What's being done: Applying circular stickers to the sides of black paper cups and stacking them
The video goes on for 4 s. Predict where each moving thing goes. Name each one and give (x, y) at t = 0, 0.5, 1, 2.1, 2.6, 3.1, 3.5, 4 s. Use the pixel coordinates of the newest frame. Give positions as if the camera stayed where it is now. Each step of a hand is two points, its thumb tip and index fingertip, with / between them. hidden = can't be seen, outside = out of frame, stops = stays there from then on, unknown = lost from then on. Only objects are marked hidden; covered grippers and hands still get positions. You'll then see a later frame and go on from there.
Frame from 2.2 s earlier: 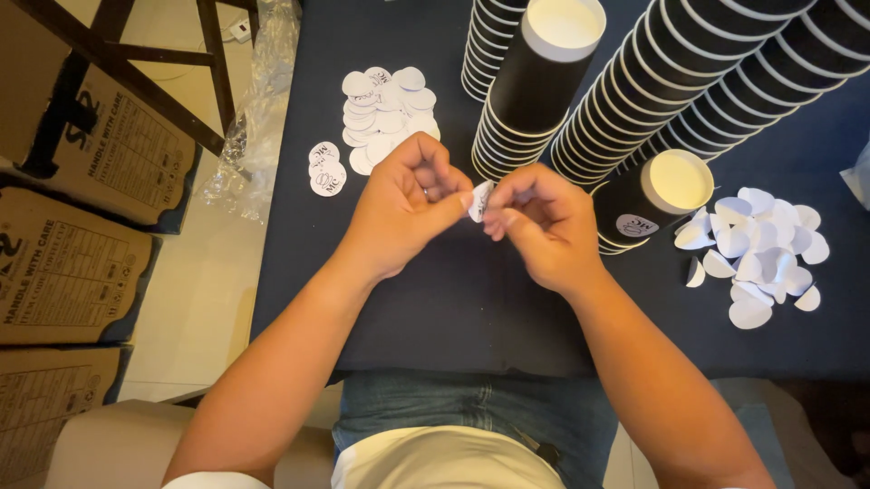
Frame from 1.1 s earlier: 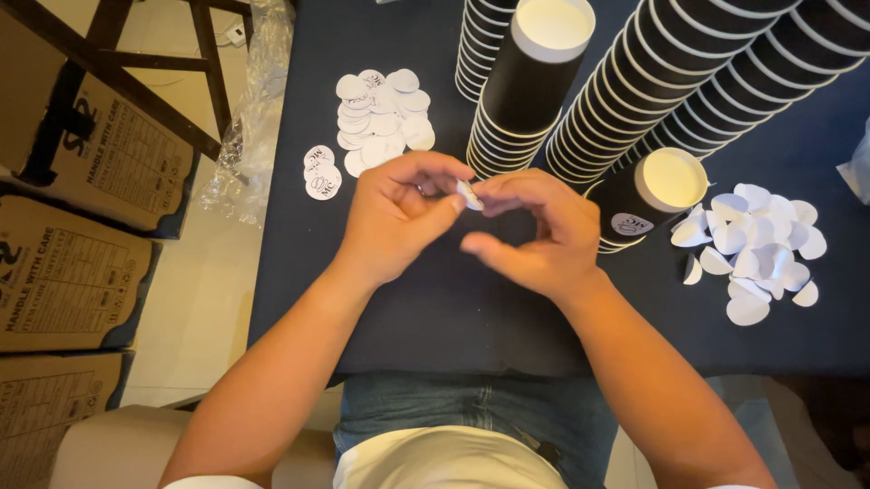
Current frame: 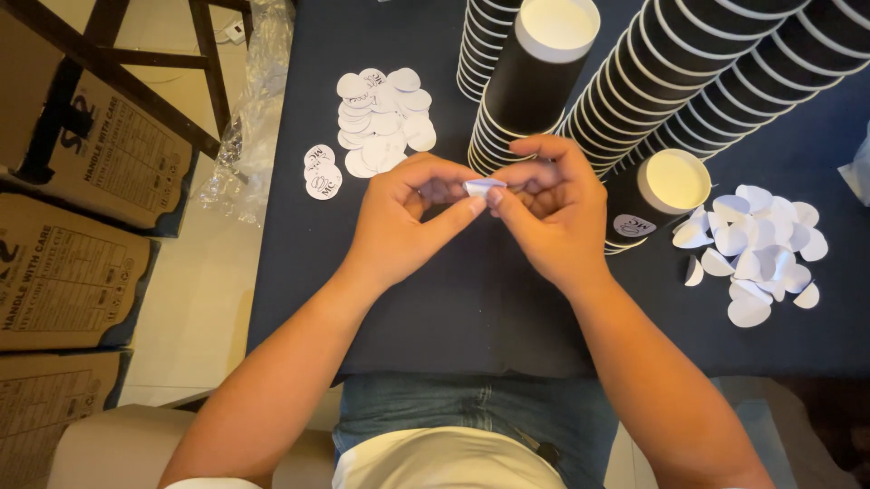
round white logo sticker: (481, 189) (479, 184) (477, 184) (476, 185) (475, 187) (476, 192) (458, 198) (478, 209)
left hand: (482, 201)/(480, 176) (476, 195)/(477, 179) (476, 198)/(473, 175) (475, 196)/(473, 178) (472, 196)/(472, 187) (474, 197)/(474, 191) (454, 188)/(469, 180) (473, 197)/(493, 185)
right hand: (492, 191)/(515, 146) (481, 197)/(514, 131) (486, 195)/(519, 133) (480, 200)/(515, 136) (475, 197)/(508, 142) (484, 197)/(522, 141) (503, 188)/(527, 139) (488, 205)/(489, 170)

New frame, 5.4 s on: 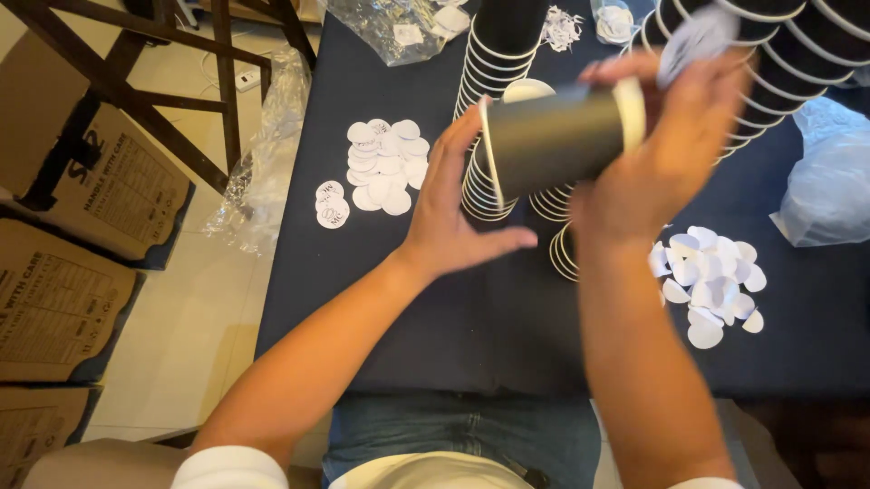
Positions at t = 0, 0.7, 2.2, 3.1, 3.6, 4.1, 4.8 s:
round white logo sticker: (697, 43) (552, 184) (482, 189) stops
black paper cup: (560, 140) (462, 162) (459, 159) (469, 164) stops
left hand: (535, 240)/(481, 113) (491, 185)/(467, 135) (422, 140)/(455, 135) (448, 145)/(469, 144) (477, 165)/(473, 146) (474, 161)/(472, 148) (464, 154)/(478, 143)
right hand: (706, 69)/(707, 29) (567, 189)/(549, 191) (488, 191)/(500, 199) (484, 190)/(496, 190) (486, 189)/(497, 187) (500, 180)/(496, 184) (578, 184)/(573, 191)

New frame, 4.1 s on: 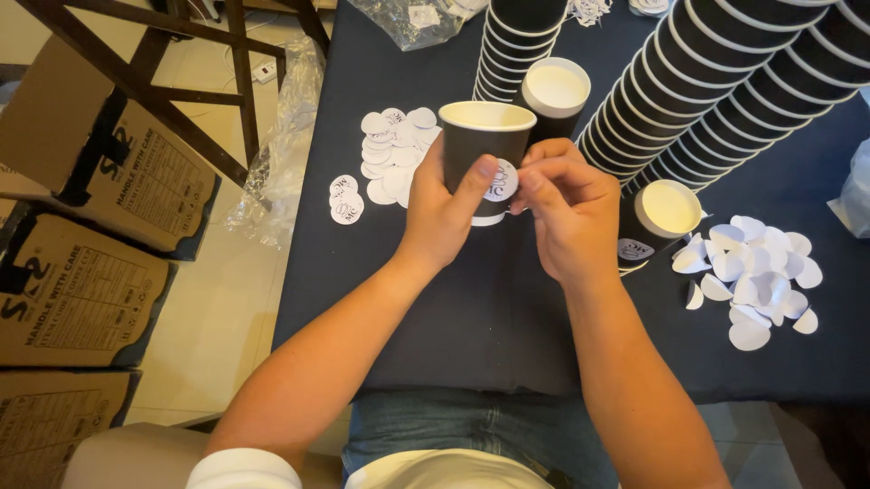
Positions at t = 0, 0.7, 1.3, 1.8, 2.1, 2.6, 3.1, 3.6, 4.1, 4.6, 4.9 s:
round white logo sticker: (499, 181) (497, 178) (522, 213) (522, 234) (538, 235) (631, 261) (632, 244) stops
black paper cup: (485, 160) (489, 161) (516, 186) (514, 203) (522, 203) (602, 236) (679, 204) stops
black paper cup: (551, 106) (551, 106) (551, 106) (551, 106) (551, 106) (551, 106) (551, 106) (527, 150) (544, 107) (515, 235) (524, 244)
left hand: (490, 155)/(489, 140) (479, 147)/(495, 135) (500, 194)/(511, 146) (487, 217)/(512, 165) (504, 229)/(512, 169) (588, 294)/(556, 183) (532, 200)/(477, 125) (536, 210)/(506, 145) (531, 205)/(503, 144) (416, 211)/(413, 182) (411, 199)/(415, 168)
right hand: (520, 175)/(515, 178) (608, 179)/(602, 187) (605, 277)/(659, 225) (560, 239)/(551, 171) (527, 232)/(557, 172) (682, 254)/(669, 230) (631, 229)/(741, 150) (500, 118)/(569, 92) (509, 111)/(567, 39) (507, 276)/(561, 249) (506, 286)/(552, 198)

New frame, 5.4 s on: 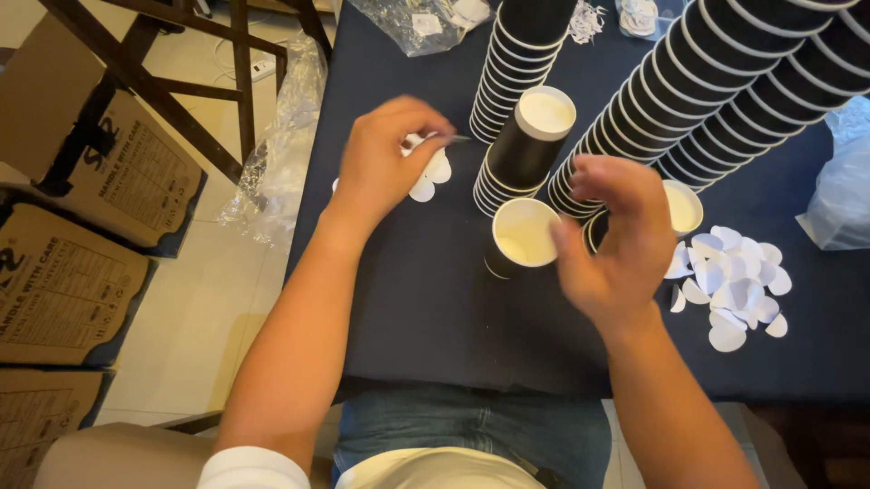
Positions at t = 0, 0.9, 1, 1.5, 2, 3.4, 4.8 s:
round white logo sticker: (454, 139) (530, 179) (542, 179) (534, 172) (539, 192) (539, 192) (532, 214)
left hand: (446, 139)/(450, 132) (527, 193)/(530, 139) (532, 194)/(536, 154) (539, 199)/(533, 174) (538, 206)/(531, 186) (540, 209)/(532, 190) (528, 217)/(530, 198)
right hand: (551, 227)/(598, 172) (532, 183)/(556, 178) (545, 178)/(571, 178) (538, 193)/(564, 171) (550, 213)/(588, 185) (546, 210)/(574, 198) (536, 220)/(562, 208)

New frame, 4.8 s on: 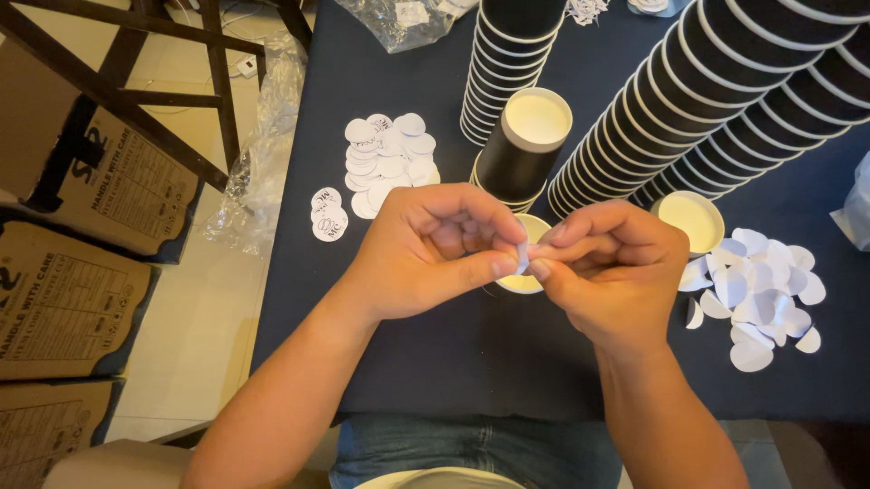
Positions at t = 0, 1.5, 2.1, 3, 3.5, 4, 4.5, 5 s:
round white logo sticker: (522, 254) (519, 245) (518, 241) (518, 240) (516, 227) (517, 225) (509, 218) (509, 216)
left hand: (514, 263)/(517, 239) (514, 254)/(512, 234) (515, 253)/(512, 230) (516, 252)/(513, 229) (518, 254)/(505, 216) (517, 248)/(511, 211) (511, 235)/(504, 212) (510, 233)/(503, 206)
right hand: (528, 256)/(558, 242) (526, 253)/(552, 239) (524, 252)/(551, 235) (525, 249)/(550, 234) (516, 240)/(548, 224) (512, 239)/(545, 219) (514, 228)/(552, 214) (514, 223)/(552, 213)

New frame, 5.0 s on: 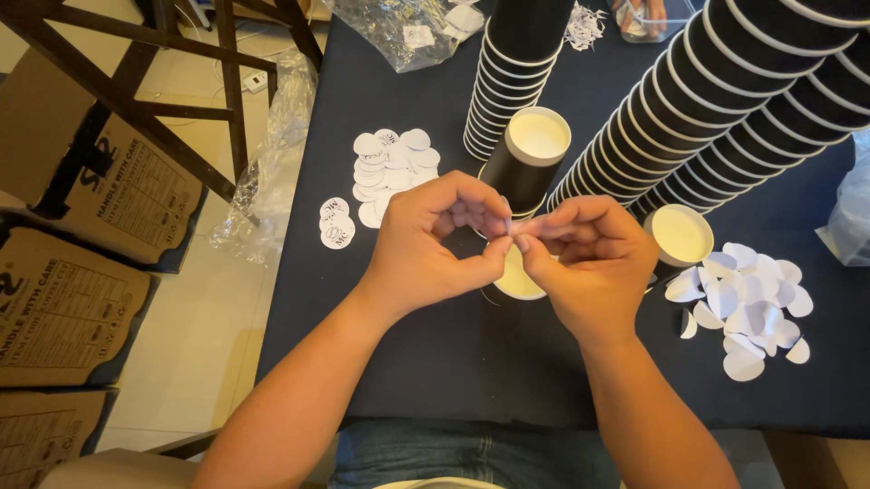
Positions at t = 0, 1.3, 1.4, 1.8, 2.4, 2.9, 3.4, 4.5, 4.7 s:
round white logo sticker: (510, 224) (511, 228) (513, 230) (513, 220) (506, 224) (506, 225) (530, 208) (518, 208) (517, 208)
left hand: (511, 240)/(505, 214) (511, 242)/(511, 210) (511, 240)/(512, 212) (519, 241)/(513, 212) (495, 227)/(516, 191) (501, 228)/(517, 194) (501, 214)/(501, 209) (520, 227)/(508, 212) (519, 227)/(506, 213)
right hand: (515, 231)/(550, 223) (516, 235)/(554, 221) (517, 234)/(554, 223) (519, 231)/(559, 219) (531, 231)/(579, 193) (503, 246)/(535, 226) (546, 213)/(584, 166) (531, 212)/(592, 158) (533, 211)/(591, 164)

